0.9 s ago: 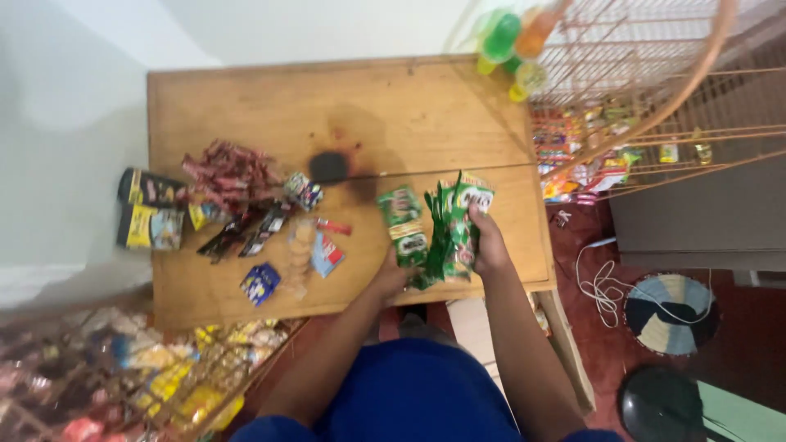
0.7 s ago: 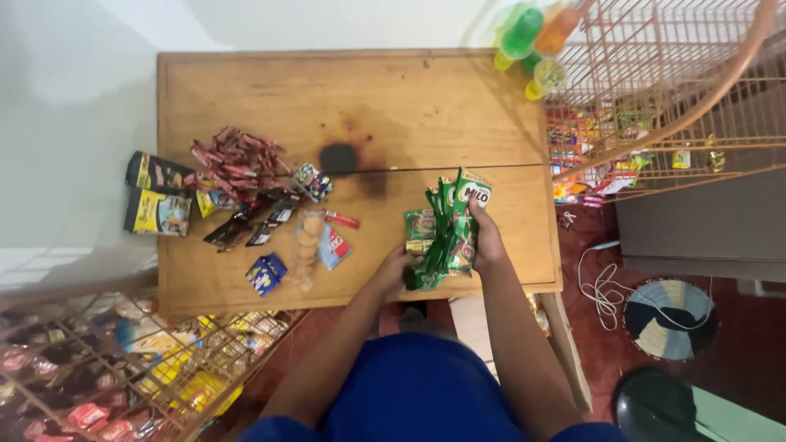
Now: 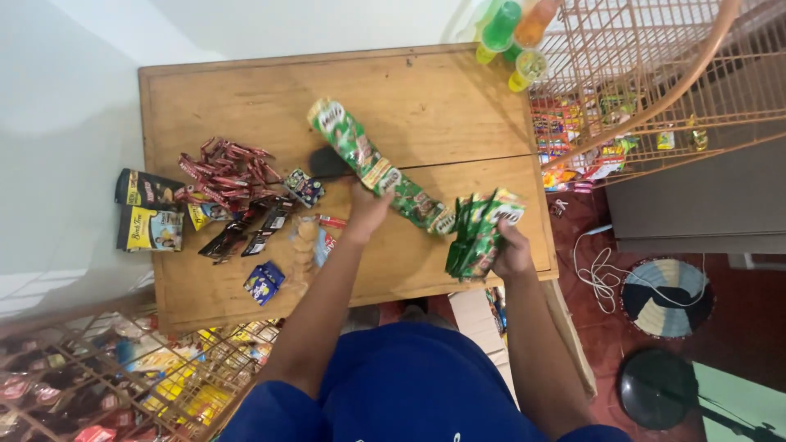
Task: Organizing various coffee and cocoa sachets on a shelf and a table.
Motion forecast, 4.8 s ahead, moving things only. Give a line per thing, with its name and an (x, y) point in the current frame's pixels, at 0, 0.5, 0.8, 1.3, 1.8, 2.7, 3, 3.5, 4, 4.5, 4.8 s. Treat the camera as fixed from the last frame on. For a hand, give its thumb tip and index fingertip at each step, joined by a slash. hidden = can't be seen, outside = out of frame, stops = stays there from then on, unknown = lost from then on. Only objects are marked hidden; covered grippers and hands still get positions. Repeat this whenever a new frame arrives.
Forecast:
strip of green Milo sachets: (457, 226) (446, 242) (412, 216) (397, 216) (440, 228) (416, 223) (418, 219) (427, 220) (421, 222) (429, 228) (440, 227)
left hand: (387, 187)/(372, 174) (412, 249)/(414, 220) (384, 216)/(384, 213) (407, 234)/(400, 219) (389, 222)/(389, 188) (413, 200)/(409, 188) (406, 190)/(421, 189) (414, 214)/(394, 192) (410, 211)/(403, 190) (416, 214)/(409, 195) (424, 200)/(433, 196)
right hand: (507, 218)/(484, 205) (487, 239)/(475, 230) (419, 208)/(416, 199) (394, 217)/(414, 200) (456, 210)/(439, 213) (432, 204)/(422, 194) (408, 219)/(438, 176) (421, 225)/(461, 187) (451, 208)/(443, 187) (430, 220)/(444, 194) (436, 235)/(455, 203)

